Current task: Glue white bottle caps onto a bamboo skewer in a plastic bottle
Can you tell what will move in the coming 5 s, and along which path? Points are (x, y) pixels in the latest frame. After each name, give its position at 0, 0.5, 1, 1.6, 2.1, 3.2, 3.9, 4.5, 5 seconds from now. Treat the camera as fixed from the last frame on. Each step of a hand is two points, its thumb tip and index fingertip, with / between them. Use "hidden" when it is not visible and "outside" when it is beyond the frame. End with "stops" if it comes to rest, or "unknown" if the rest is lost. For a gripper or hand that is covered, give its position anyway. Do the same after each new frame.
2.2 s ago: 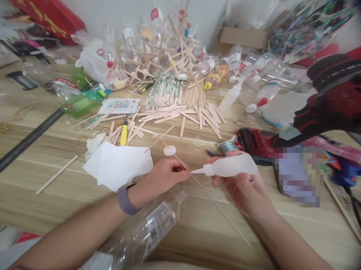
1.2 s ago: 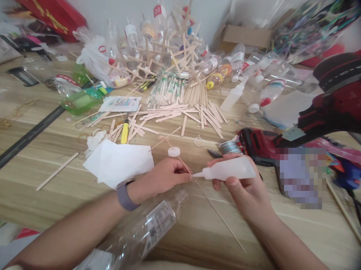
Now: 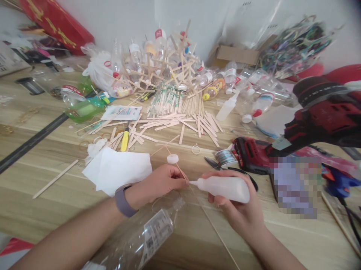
white glue bottle with yellow-green label: (224, 188) (227, 185) (226, 180) (223, 184) (221, 187) stops
right hand: (214, 196)/(219, 175) (224, 194)/(225, 173) (224, 187)/(222, 171) (215, 192)/(218, 174) (212, 196)/(216, 176) (212, 192)/(216, 177) (211, 194)/(216, 179) (210, 196)/(215, 179) (209, 198)/(214, 180)

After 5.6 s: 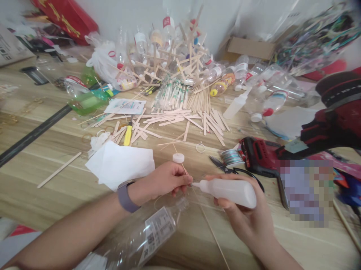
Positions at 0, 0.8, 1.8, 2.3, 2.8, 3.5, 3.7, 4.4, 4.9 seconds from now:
white glue bottle with yellow-green label: (229, 191) (238, 192) (230, 165) (203, 158) stops
right hand: (216, 198)/(223, 181) (225, 199)/(231, 179) (240, 169)/(219, 159) (195, 163)/(195, 153) (206, 179)/(205, 179) (191, 180)/(191, 186) (192, 180)/(191, 185) (188, 179)/(192, 189) (187, 181)/(192, 189)

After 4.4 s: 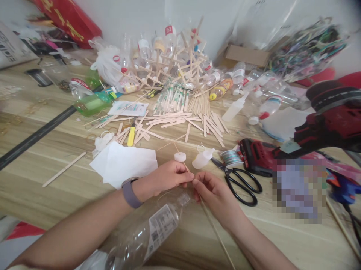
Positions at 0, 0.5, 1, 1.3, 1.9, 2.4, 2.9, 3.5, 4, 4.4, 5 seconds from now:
white glue bottle with yellow-green label: (202, 159) (202, 159) (202, 159) (202, 159) (203, 159) (212, 165) (230, 165) (226, 168) (225, 175) (224, 178) (235, 156)
left hand: (196, 176)/(188, 184) (194, 181)/(188, 186) (195, 187)/(190, 188) (194, 187)/(191, 188) (195, 185)/(192, 187) (193, 183)/(191, 184) (193, 179)/(190, 180) (193, 181)/(191, 181) (194, 182)/(190, 183) (197, 177)/(190, 182) (197, 178)/(194, 181)
right hand: (191, 178)/(194, 188) (190, 179)/(195, 188) (191, 180)/(196, 188) (191, 179)/(196, 187) (202, 166)/(209, 153) (206, 173)/(207, 159) (230, 161)/(225, 156) (222, 167)/(221, 160) (215, 175)/(219, 166) (213, 178)/(218, 168) (230, 164)/(233, 160)

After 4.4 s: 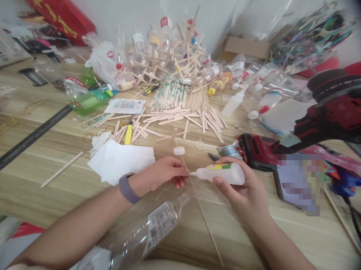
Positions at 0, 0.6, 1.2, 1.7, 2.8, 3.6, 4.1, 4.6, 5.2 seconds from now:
white glue bottle with yellow-green label: (222, 174) (233, 152) (215, 172) (212, 172) (215, 168) (215, 167) (218, 164) (224, 166) (232, 170)
bamboo skewer assembly with white bottle cap: (192, 184) (195, 185) (198, 188) (199, 189) (203, 192) (200, 189) (199, 188) (196, 183) (195, 185)
left hand: (194, 173)/(188, 179) (195, 175)/(192, 178) (197, 180)/(191, 184) (198, 181)/(191, 184) (200, 182)/(196, 184) (200, 181)/(195, 184) (194, 179)/(193, 181) (190, 172)/(189, 173) (190, 173)/(188, 173)
right hand: (211, 174)/(216, 164) (228, 160)/(231, 155) (198, 177)/(200, 177) (196, 177)/(202, 177) (198, 180)/(202, 180) (197, 180)/(203, 177) (202, 170)/(208, 167) unknown

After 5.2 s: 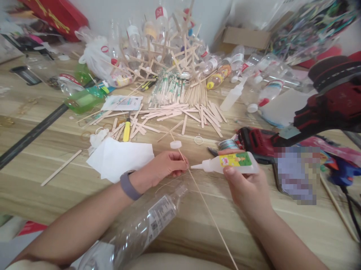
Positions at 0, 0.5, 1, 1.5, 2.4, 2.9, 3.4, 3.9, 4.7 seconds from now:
white glue bottle with yellow-green label: (230, 164) (226, 165) (225, 165) (226, 165) (224, 167) (225, 174) (219, 188) (220, 184) (221, 175)
right hand: (223, 164)/(217, 156) (214, 166)/(215, 158) (212, 166)/(214, 159) (215, 165)/(214, 158) (211, 168)/(213, 160) (210, 174)/(213, 166) (202, 187)/(206, 174) (202, 181)/(207, 171) (204, 175)/(208, 167)

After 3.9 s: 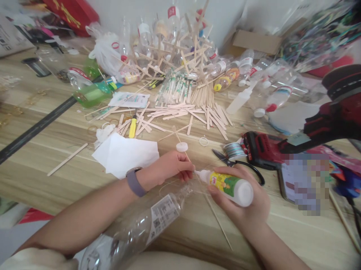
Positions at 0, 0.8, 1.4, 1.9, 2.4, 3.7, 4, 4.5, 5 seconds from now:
white glue bottle with yellow-green label: (227, 186) (228, 177) (229, 172) (229, 173) (228, 174) (228, 173) stops
right hand: (208, 182)/(213, 172) (210, 176)/(214, 168) (214, 172)/(216, 164) (213, 172)/(216, 166) (213, 174)/(215, 166) (213, 173)/(216, 165) (214, 172)/(217, 165) stops

